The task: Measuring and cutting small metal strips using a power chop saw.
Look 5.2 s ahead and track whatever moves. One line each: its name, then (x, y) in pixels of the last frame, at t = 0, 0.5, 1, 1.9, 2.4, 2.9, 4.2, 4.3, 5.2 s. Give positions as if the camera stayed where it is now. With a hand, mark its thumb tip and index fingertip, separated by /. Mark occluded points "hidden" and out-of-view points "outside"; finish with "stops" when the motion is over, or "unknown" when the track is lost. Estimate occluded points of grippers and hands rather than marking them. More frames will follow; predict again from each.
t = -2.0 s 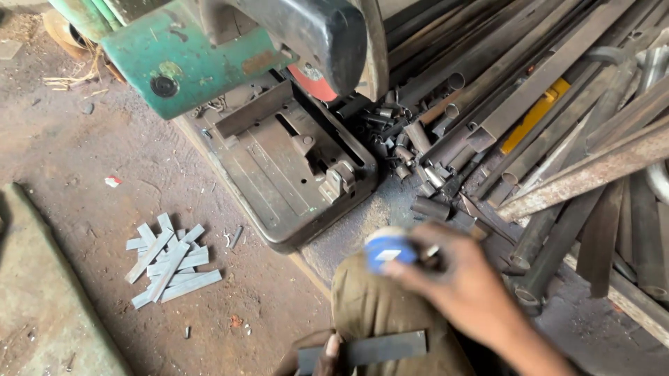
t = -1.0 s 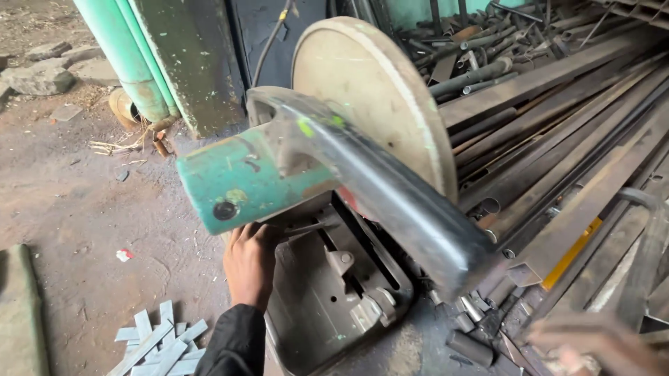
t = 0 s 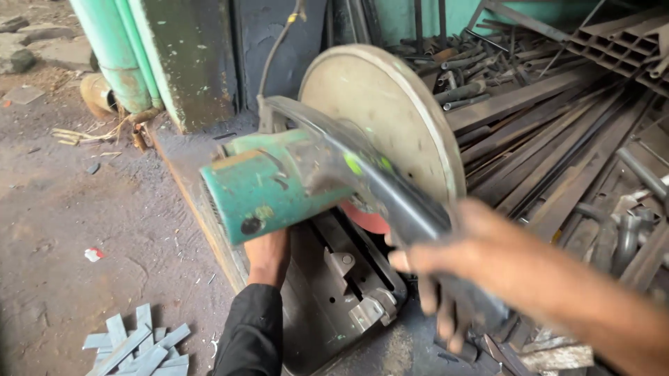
green chop saw with black handle: (340, 167) (342, 178) (341, 181) (340, 181) (340, 184) (342, 189) (344, 192) (344, 193) (346, 197)
left hand: (282, 215)/(282, 208) (286, 217)/(284, 211) (286, 218)/(284, 212) (289, 217)/(287, 208) (295, 219)/(288, 205) stops
right hand: (394, 257)/(413, 232) (412, 291)/(405, 261) (409, 297)/(394, 267) (407, 298)/(396, 272) (416, 307)/(402, 278) (418, 310)/(417, 292) (414, 318)/(405, 295) (415, 320)/(416, 302) (411, 328)/(415, 305)

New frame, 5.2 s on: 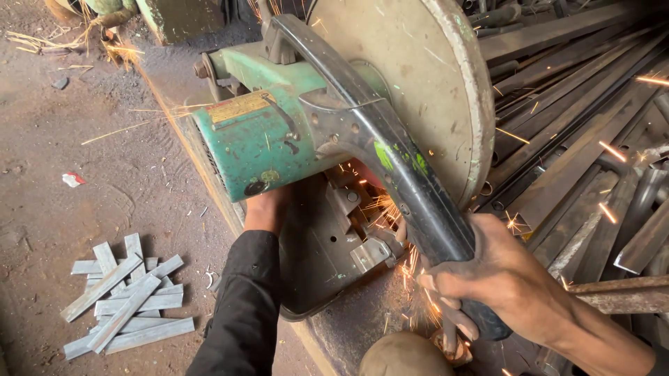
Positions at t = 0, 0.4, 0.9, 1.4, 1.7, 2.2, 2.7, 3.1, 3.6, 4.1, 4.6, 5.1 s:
green chop saw with black handle: (350, 131) (347, 131) (348, 128) (342, 135) (354, 115) (387, 65) (419, 78) (450, 90) (466, 80) (464, 79) (460, 83) (448, 84)
flat gray metal strip: hidden hidden hidden hidden hidden hidden (310, 167) (404, 238) (417, 238) (432, 229) (440, 229) (481, 242)
left hand: (294, 157)/(289, 144) (295, 156)/(289, 142) (294, 160)/(287, 142) (288, 155)/(279, 133) (288, 173)/(285, 157) (303, 176)/(305, 151) (304, 196)/(290, 176) (409, 247)/(400, 231) (421, 226)/(409, 212) (418, 219)/(419, 201) (432, 215)/(436, 203) (466, 237)/(481, 233)
right hand: (425, 281)/(428, 256) (423, 279)/(419, 247) (421, 278)/(415, 243) (411, 283)/(397, 241) (421, 258)/(432, 233) (459, 188)/(453, 174) (464, 185)/(463, 205) (485, 187)/(464, 190) (508, 180)/(458, 180) (502, 179)/(456, 180) (503, 192)/(487, 196) (500, 195)/(477, 195)

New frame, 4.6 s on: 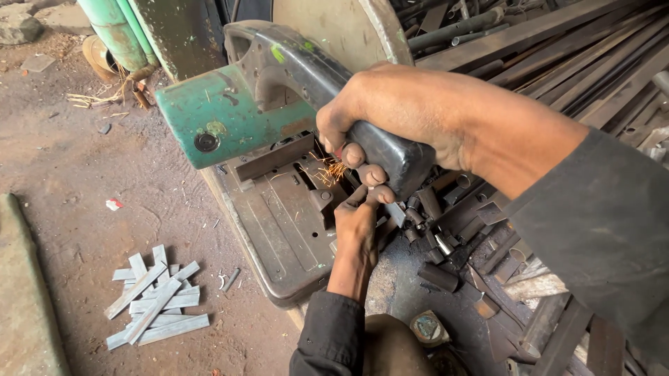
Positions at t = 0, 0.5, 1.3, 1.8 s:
flat gray metal strip: (389, 205) (422, 212) (367, 238) (381, 202)
left hand: (380, 194)/(385, 184) (409, 209)/(423, 204) (366, 232)/(376, 227) (368, 178)/(381, 179)
right hand: (327, 142)/(330, 149) (318, 142)/(321, 148) (312, 134)/(318, 144) (317, 136)/(331, 152)

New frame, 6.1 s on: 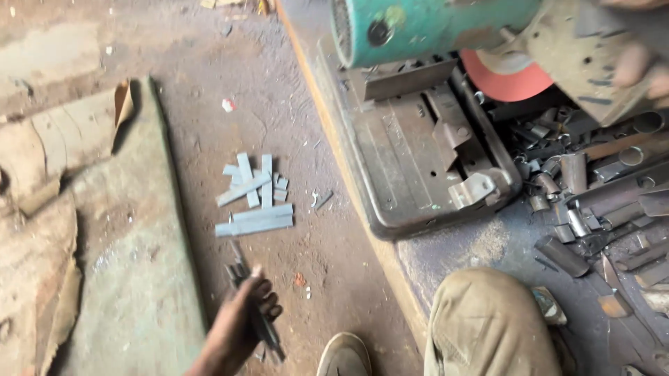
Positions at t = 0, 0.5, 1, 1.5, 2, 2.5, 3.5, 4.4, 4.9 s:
stack of gray metal strips: (255, 311) (299, 299) (282, 309) (254, 326) (237, 335) (249, 315) (241, 331) (238, 316) (249, 334)
loose bunch of gray metal strips: (254, 195) (254, 195) (254, 195) (254, 195) (253, 205) (251, 203) (253, 216) (248, 226) (254, 228)
left hand: (258, 275)/(263, 285) (316, 292)/(309, 294) (280, 281)/(288, 295) (247, 301)/(261, 295) (230, 303)/(248, 301) (228, 289)/(257, 284) (232, 305)/(244, 300) (217, 297)/(249, 288) (237, 313)/(251, 302)

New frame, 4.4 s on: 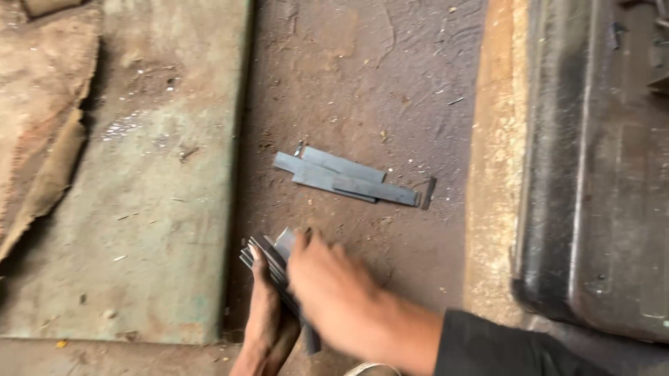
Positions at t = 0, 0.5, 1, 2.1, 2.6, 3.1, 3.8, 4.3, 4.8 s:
stack of gray metal strips: (278, 282) (283, 308) (287, 311) (298, 297) (341, 351) (335, 341) (327, 343) (317, 350) (304, 361)
loose bunch of gray metal strips: (343, 176) (338, 174) (341, 190) (377, 218) (332, 306) hidden hidden hidden hidden
flat gray metal strip: hidden hidden hidden (392, 287) (350, 369) (398, 250) (334, 344) (329, 348) (315, 354)
flat gray metal strip: hidden hidden hidden hidden (282, 323) (285, 316) (285, 316) (285, 316) (295, 294)
flat gray metal strip: hidden hidden hidden hidden hidden (358, 280) (366, 255) (313, 266) hidden
left hand: (261, 249)/(299, 246) (277, 278)/(294, 263) (285, 274)/(292, 262) (296, 281)/(296, 280) (333, 306)/(359, 303) (349, 325)/(352, 310) (341, 340)/(330, 313) (335, 352)/(330, 333) (312, 360)/(311, 336)
right hand: (322, 275)/(315, 234) (338, 199)/(342, 147) (345, 205)/(340, 168) (374, 227)/(386, 207) (343, 307)/(347, 279) (389, 246)/(396, 237) (369, 271)/(384, 245) (337, 263)/(320, 258) (341, 263)/(313, 237)

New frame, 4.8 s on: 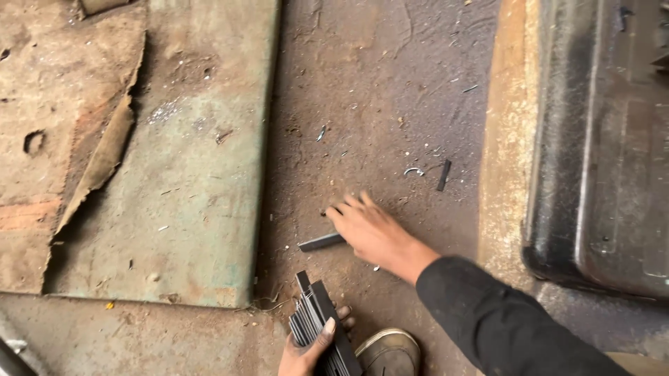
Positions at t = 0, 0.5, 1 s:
stack of gray metal strips: (324, 329) (321, 321) (354, 318)
left hand: (332, 327)/(330, 309) (316, 317)/(312, 307) (374, 312)/(353, 272)
right hand: (359, 238)/(334, 213) (370, 343)/(372, 314) (411, 319)/(410, 302)

